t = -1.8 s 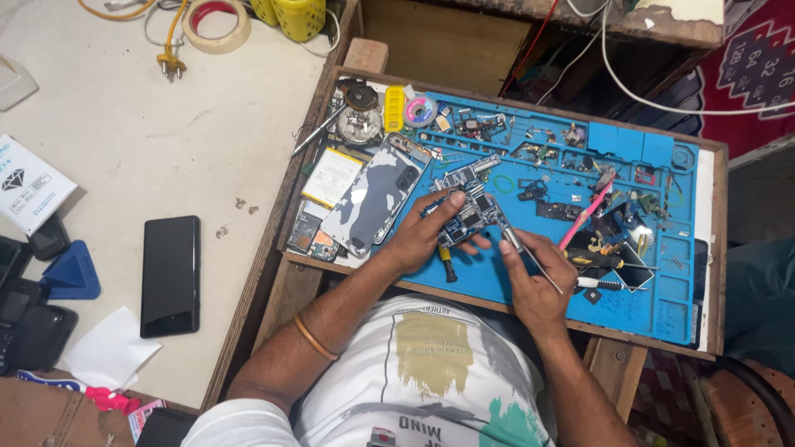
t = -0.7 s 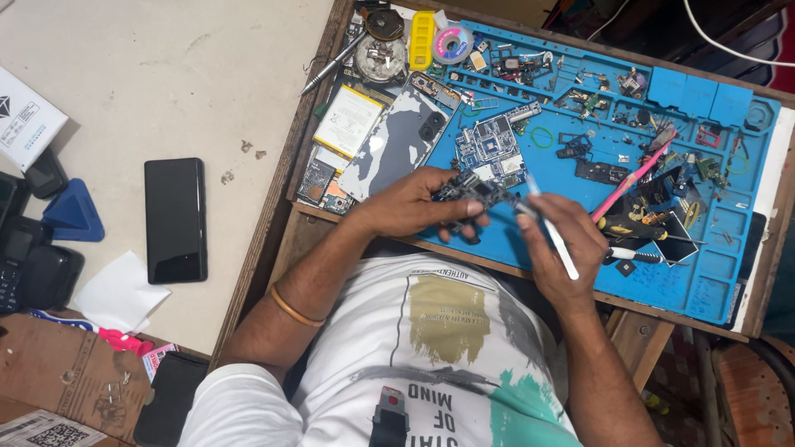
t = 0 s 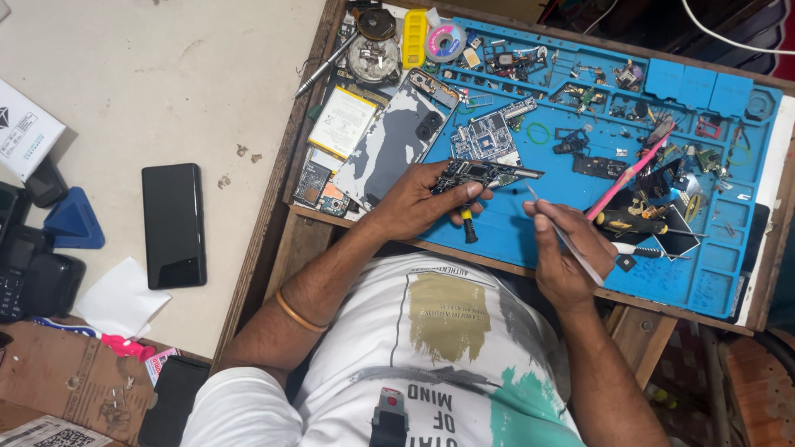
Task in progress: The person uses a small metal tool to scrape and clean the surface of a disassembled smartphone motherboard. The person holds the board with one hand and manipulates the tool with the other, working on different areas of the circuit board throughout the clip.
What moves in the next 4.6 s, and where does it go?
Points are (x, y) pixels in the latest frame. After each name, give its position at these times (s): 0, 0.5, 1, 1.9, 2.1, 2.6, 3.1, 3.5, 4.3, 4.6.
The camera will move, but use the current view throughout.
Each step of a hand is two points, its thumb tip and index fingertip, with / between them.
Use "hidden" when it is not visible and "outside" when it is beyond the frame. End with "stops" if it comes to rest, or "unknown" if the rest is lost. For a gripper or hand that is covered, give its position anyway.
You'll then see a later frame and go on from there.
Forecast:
blue circuit board with long narrow arm: (477, 175) (476, 179) (466, 169) (462, 173) (462, 173) (463, 167) (487, 201) (483, 197) (490, 206) (488, 206)
metal tweezers: (565, 236) (571, 227) (573, 224) (532, 233) (530, 233) (542, 235) (543, 239) (526, 247) (546, 245) (540, 252)
left hand: (473, 188)/(485, 185) (473, 192)/(485, 190) (462, 173)/(474, 170) (456, 176)/(468, 148) (455, 176)/(469, 146) (458, 181)/(466, 138) (484, 205)/(503, 188) (478, 198)/(492, 177) (487, 215)/(506, 190) (489, 219)/(509, 194)
right hand: (540, 214)/(541, 202) (552, 209)/(550, 197) (556, 202)/(554, 189) (516, 216)/(517, 198) (515, 217)/(513, 201) (525, 217)/(526, 201) (527, 225)/(523, 208) (509, 227)/(509, 215) (529, 235)/(527, 216) (525, 240)/(521, 226)

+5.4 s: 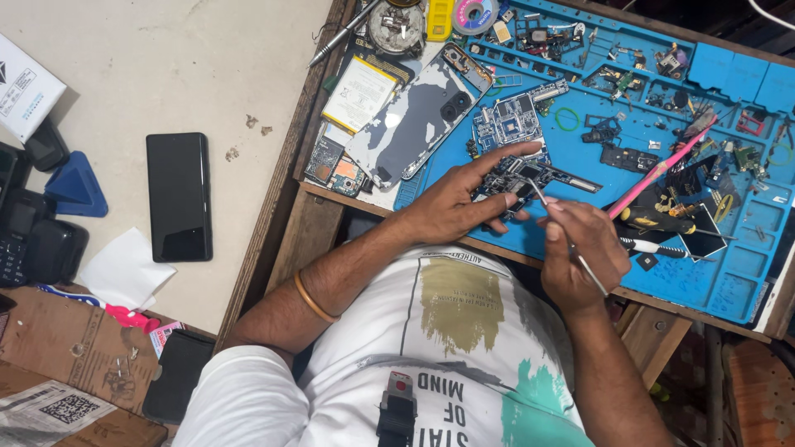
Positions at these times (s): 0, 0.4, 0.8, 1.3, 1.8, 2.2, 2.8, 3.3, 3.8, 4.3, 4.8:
blue circuit board with long narrow arm: (522, 180) (518, 186) (518, 179) (518, 185) (516, 186) (513, 178) (516, 164) (521, 173) (521, 173) (519, 154) (522, 160)
metal tweezers: (569, 238) (553, 238) (539, 240) (546, 240) (542, 239) (525, 241) (563, 239) (568, 230) stops
left hand: (512, 200)/(532, 145) (515, 207)/(541, 160) (514, 200)/(536, 153) (511, 202)/(531, 167) (515, 206)/(538, 159) (511, 199)/(529, 150) (506, 182)/(517, 168) (512, 193)/(514, 191) (512, 194)/(516, 193) (504, 170)/(509, 180) (504, 179)/(515, 185)
right hand: (554, 218)/(554, 206) (540, 216)/(542, 206) (525, 216)/(524, 202) (530, 218)/(530, 206) (527, 220)/(528, 208) (514, 226)/(514, 210) (550, 223)/(551, 211) (557, 217)/(559, 201) (553, 218)/(553, 202) stops

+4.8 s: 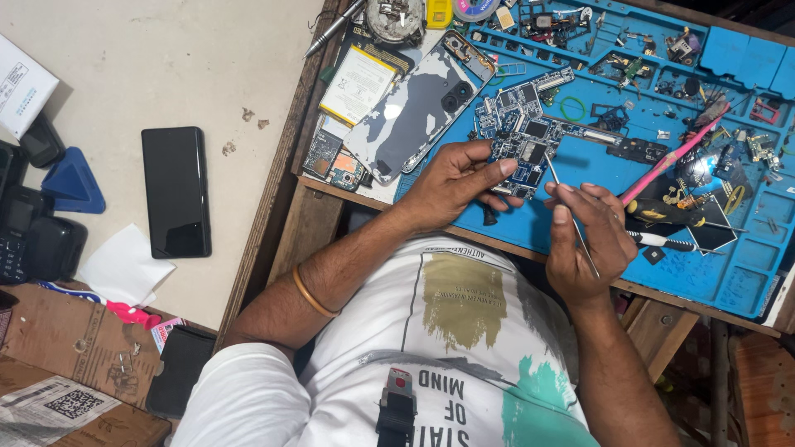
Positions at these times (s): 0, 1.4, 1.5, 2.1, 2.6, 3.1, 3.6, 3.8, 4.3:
blue circuit board with long narrow arm: (528, 147) (525, 142) (525, 142) (535, 166) (536, 172) (535, 162) (527, 149) stops
metal tweezers: (573, 217) (561, 223) (570, 219) (582, 236) (589, 238) (601, 225) (577, 229) (560, 229) (545, 227)
left hand: (509, 167)/(520, 173) (503, 161)/(516, 168) (504, 161)/(517, 167) (517, 185)/(530, 177) (518, 189)/(531, 179) (514, 181)/(516, 193) (509, 178)/(518, 178) (516, 189)/(524, 188) (515, 188)/(523, 187)
right hand: (560, 204)/(560, 188) (550, 205)/(547, 192) (560, 203)/(557, 190) (564, 214)/(565, 206) (571, 217)/(568, 208) (584, 204)/(584, 191) (559, 205)/(560, 199) (550, 212)/(549, 196) (538, 215)/(533, 195)

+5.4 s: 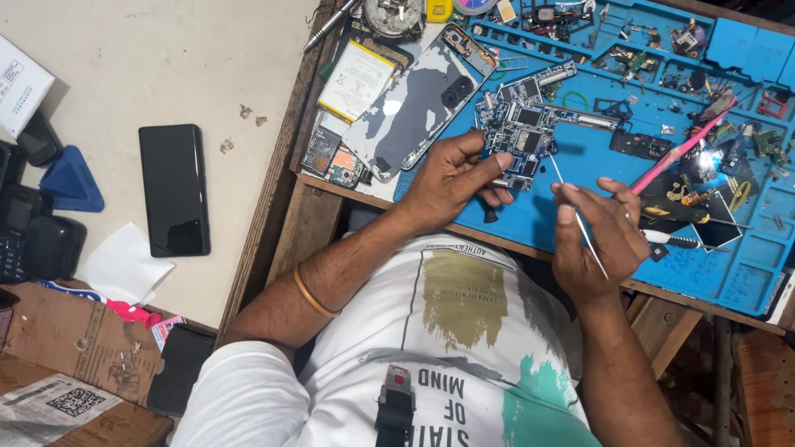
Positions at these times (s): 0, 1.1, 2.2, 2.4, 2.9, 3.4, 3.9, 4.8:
blue circuit board with long narrow arm: (523, 137) (537, 159) (545, 172) (546, 175) (542, 169) (547, 177) (541, 164) (534, 150)
metal tweezers: (579, 217) (594, 228) (600, 233) (604, 237) (617, 233) (608, 239) (613, 231) (554, 234)
left hand: (504, 161)/(500, 173) (517, 182)/(520, 187) (524, 194)/(519, 195) (527, 195)/(520, 198) (525, 192)/(514, 198) (527, 195)/(523, 198) (520, 190)/(520, 196) (516, 180)/(515, 186)
right hand: (565, 202)/(565, 188) (580, 207)/(578, 195) (572, 202)/(576, 192) (573, 205)/(574, 198) (587, 198)/(588, 195) (576, 205)/(578, 200) (582, 197)/(585, 187) (535, 203)/(536, 197)

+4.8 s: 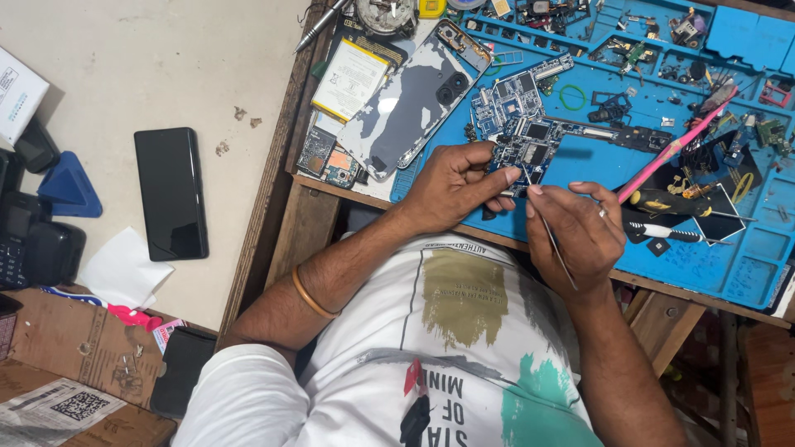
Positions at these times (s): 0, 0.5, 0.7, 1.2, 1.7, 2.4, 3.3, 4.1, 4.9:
blue circuit board with long narrow arm: (529, 147) (524, 145) (524, 146) (531, 163) (529, 168) (511, 154) stops
metal tweezers: (551, 231) (571, 224) (556, 227) (569, 234) (550, 239) (597, 227) (572, 221) stops
left hand: (512, 177)/(511, 184) (508, 170)/(505, 180) (508, 173)/(507, 181) (521, 192)/(511, 193) (521, 198)/(515, 184) (493, 155)/(493, 134) (503, 157)/(500, 104) stops
right hand: (531, 200)/(532, 194) (554, 193)/(554, 185) (539, 199)/(541, 193) (554, 199)/(558, 198) (541, 206)/(539, 202) (576, 204)/(585, 189) (554, 199)/(558, 189) (550, 201)/(551, 193) (556, 197)/(556, 192)

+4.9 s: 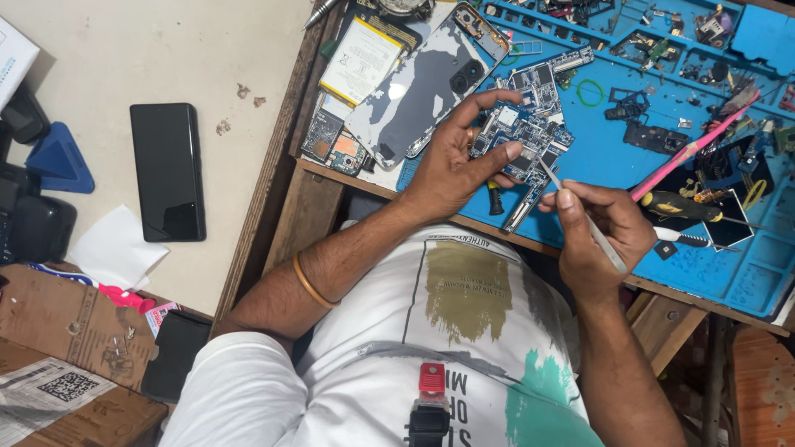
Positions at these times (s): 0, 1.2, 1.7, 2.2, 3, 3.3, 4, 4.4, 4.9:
blue circuit board with long narrow arm: (524, 143) (522, 141) (522, 144) (531, 129) (540, 157) (536, 173) (535, 170) (529, 124) (537, 130)
metal tweezers: (585, 217) (568, 223) (579, 217) (580, 224) (589, 233) (592, 243) (609, 234) (601, 218) (545, 206)
left hand: (517, 149)/(518, 98) (519, 154)/(517, 101) (520, 155)/(509, 116) (517, 144)/(504, 93) (530, 178)/(531, 160) (532, 187)/(543, 167) (529, 186)/(541, 168) (514, 143)/(509, 97) (508, 134)/(518, 103)
right hand: (569, 193)/(569, 188) (551, 197)/(556, 195) (559, 191)/(562, 186) (566, 200)/(569, 193) (567, 205)/(570, 200) (568, 213)/(568, 208) (584, 201)/(580, 201) (576, 192)/(574, 183) (537, 193)/(535, 175)

